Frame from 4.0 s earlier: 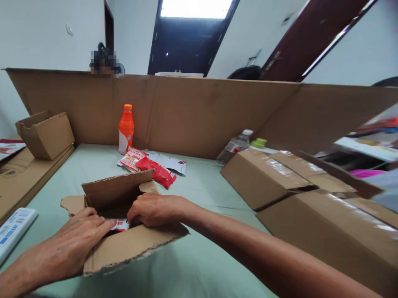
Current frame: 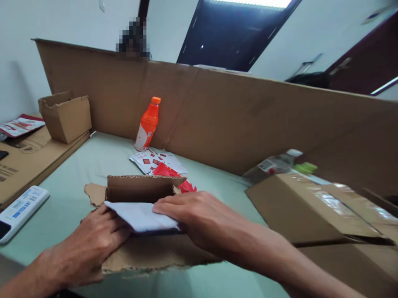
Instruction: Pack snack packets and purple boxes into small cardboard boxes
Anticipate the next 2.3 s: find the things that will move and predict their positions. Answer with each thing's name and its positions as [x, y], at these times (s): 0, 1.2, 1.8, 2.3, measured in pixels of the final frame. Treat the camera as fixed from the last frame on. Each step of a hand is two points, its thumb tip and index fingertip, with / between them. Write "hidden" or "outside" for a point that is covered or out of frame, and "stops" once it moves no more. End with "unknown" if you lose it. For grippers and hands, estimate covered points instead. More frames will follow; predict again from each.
small brown cardboard box: [146, 222] [149, 214] [153, 215] [153, 212]
pink and red snack packet: [144, 216] [142, 206] hidden hidden
left hand: [121, 254]/[135, 240] [106, 231]/[71, 192] [114, 217]/[120, 199] [107, 208]/[102, 186]
right hand: [173, 215]/[158, 227] [179, 190]/[171, 172] [204, 210]/[176, 192] [186, 222]/[172, 192]

